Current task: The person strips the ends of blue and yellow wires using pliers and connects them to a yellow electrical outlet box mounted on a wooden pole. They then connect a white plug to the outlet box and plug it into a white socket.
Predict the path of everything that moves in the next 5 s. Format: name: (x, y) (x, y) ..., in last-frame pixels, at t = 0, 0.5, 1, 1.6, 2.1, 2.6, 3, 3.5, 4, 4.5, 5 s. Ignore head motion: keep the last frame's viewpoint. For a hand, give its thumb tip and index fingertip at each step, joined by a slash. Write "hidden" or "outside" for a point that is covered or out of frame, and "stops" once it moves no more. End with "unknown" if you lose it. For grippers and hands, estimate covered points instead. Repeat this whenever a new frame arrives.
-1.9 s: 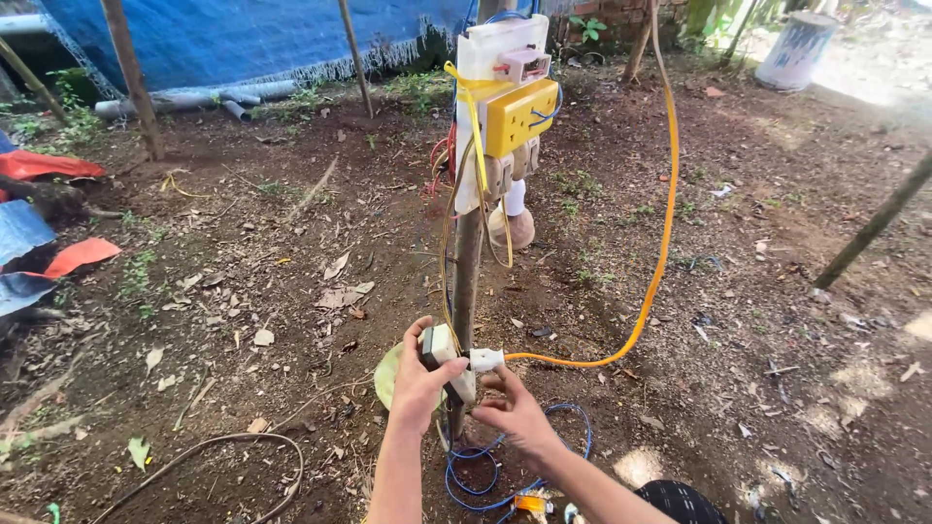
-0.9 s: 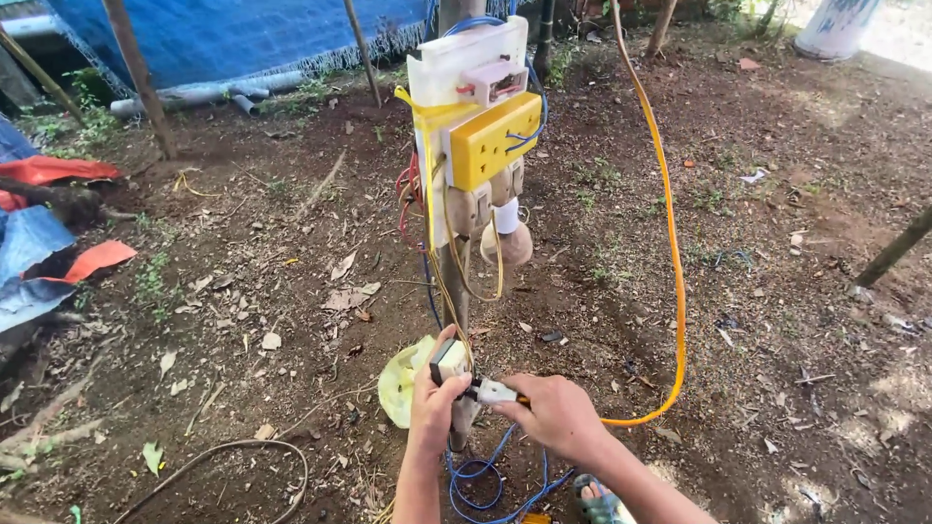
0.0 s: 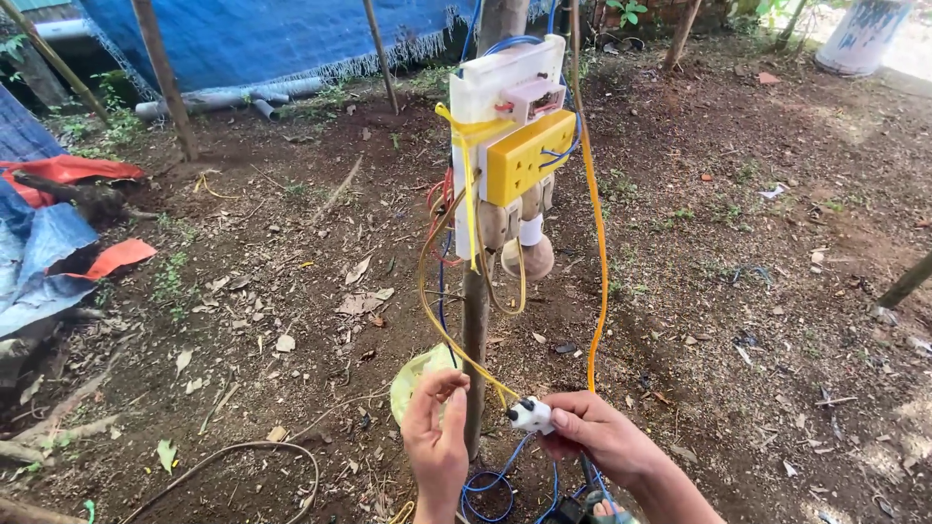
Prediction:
white plug with orange cord: (532, 416) (679, 303) (611, 210) (557, 193) (545, 186) (536, 194) (540, 192) (540, 191) (529, 194) (540, 194) (545, 201)
thin yellow wire: (435, 323) (513, 328) (485, 303) stops
left hand: (461, 395)/(466, 383) (459, 379)/(441, 346) (453, 264)/(442, 240) (497, 215)/(434, 129) (509, 216)/(440, 123) (507, 220)/(443, 121) (513, 218)/(452, 114) (513, 212)/(461, 109) (499, 210)/(451, 115) (509, 219)/(456, 116) (516, 214)/(449, 111)
right hand: (550, 414)/(529, 434) (672, 339)/(662, 298) (627, 233)/(636, 194) (586, 209)/(589, 182) (566, 197)/(577, 174) (559, 210)/(558, 177) (558, 202)/(556, 162) (554, 207)/(549, 166) (555, 204)/(541, 168) (550, 212)/(553, 166) (555, 222)/(553, 171)

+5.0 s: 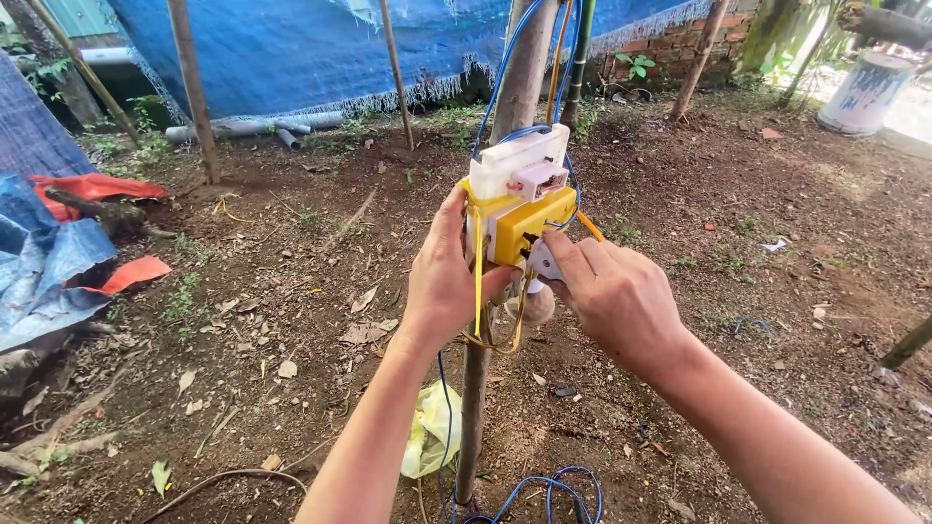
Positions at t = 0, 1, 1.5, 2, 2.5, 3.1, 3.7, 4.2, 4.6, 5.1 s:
white plug with orange cord: (545, 259) (541, 250) (536, 254) (541, 259) (551, 266) (618, 281) (616, 278) (557, 262) (545, 262) (539, 259)
thin yellow wire: (481, 342) (485, 336) (479, 341) (483, 345) (489, 346) (522, 355) (515, 388) (477, 381) (464, 380) (444, 372)
left hand: (517, 270)/(462, 176) (517, 267)/(476, 178) (509, 271)/(473, 181) (522, 281)/(467, 175) (526, 282)/(473, 181) (525, 275)/(458, 186) (524, 284)/(456, 205) (482, 240)/(439, 193) (480, 231)/(461, 183) (520, 213)/(500, 145)
right hand: (554, 278)/(553, 233) (561, 266)/(550, 230) (554, 264)/(544, 231) (550, 276)/(545, 232) (558, 285)/(553, 234) (601, 299)/(611, 255) (608, 289)/(614, 268) (562, 243)/(571, 292) (547, 244)/(560, 287) (529, 261)/(546, 267)

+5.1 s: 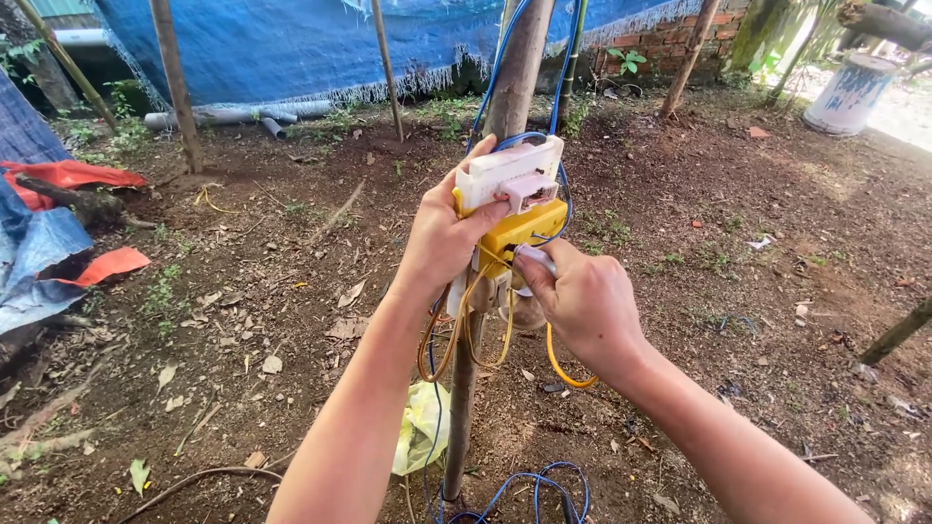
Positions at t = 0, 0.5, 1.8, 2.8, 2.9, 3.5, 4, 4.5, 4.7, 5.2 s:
thin yellow wire: (434, 376) (445, 381) (422, 376) (422, 376) (422, 376) (422, 376) (422, 376) (422, 376) (417, 341) (436, 277)
left hand: (515, 212)/(494, 140) (519, 209)/(501, 137) (507, 223)/(461, 148) (351, 251)/(339, 211) (372, 252)/(357, 215) (486, 220)/(453, 165) (499, 242)/(446, 162) (456, 322)/(452, 284) (449, 358)/(429, 322) (434, 284)/(433, 256)
right hand: (523, 261)/(540, 267) (514, 253)/(536, 269) (509, 242)/(525, 275) (565, 275)/(570, 263) (550, 283)/(563, 275) (533, 265)/(553, 284) (528, 258)/(550, 283) (530, 261)/(549, 281) (531, 272)/(549, 274) (527, 262)/(546, 281)

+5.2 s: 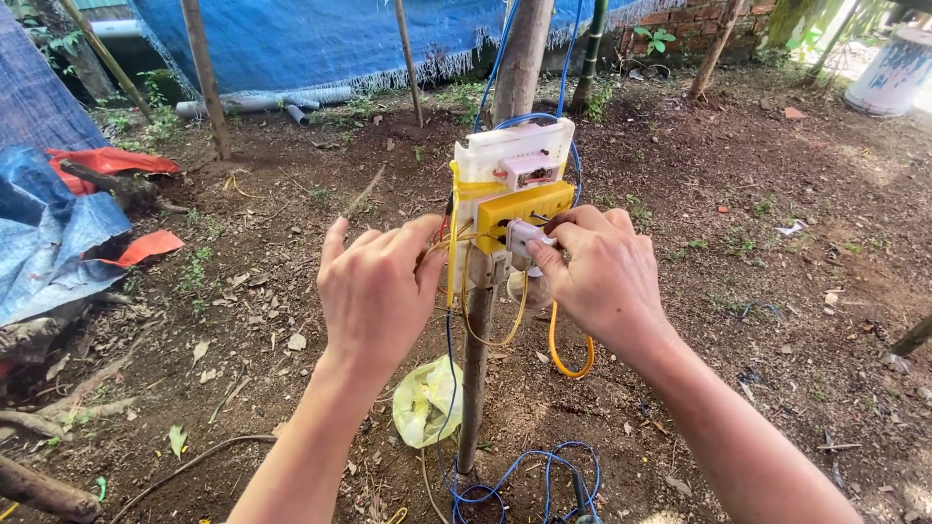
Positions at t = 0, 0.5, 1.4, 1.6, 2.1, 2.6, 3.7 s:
thin yellow wire: (441, 247) (476, 238) (508, 271) stops
left hand: (439, 255)/(438, 227) (454, 228)/(458, 218) (501, 239)/(518, 222) (509, 231)/(519, 224) (510, 230)/(508, 228) (508, 247)/(511, 229) (505, 230)/(509, 218)
right hand: (528, 233)/(549, 254) (527, 236)/(548, 255) (524, 237)/(546, 252) (525, 242)/(548, 255) (581, 402)/(568, 347) (646, 309)/(634, 301) outside

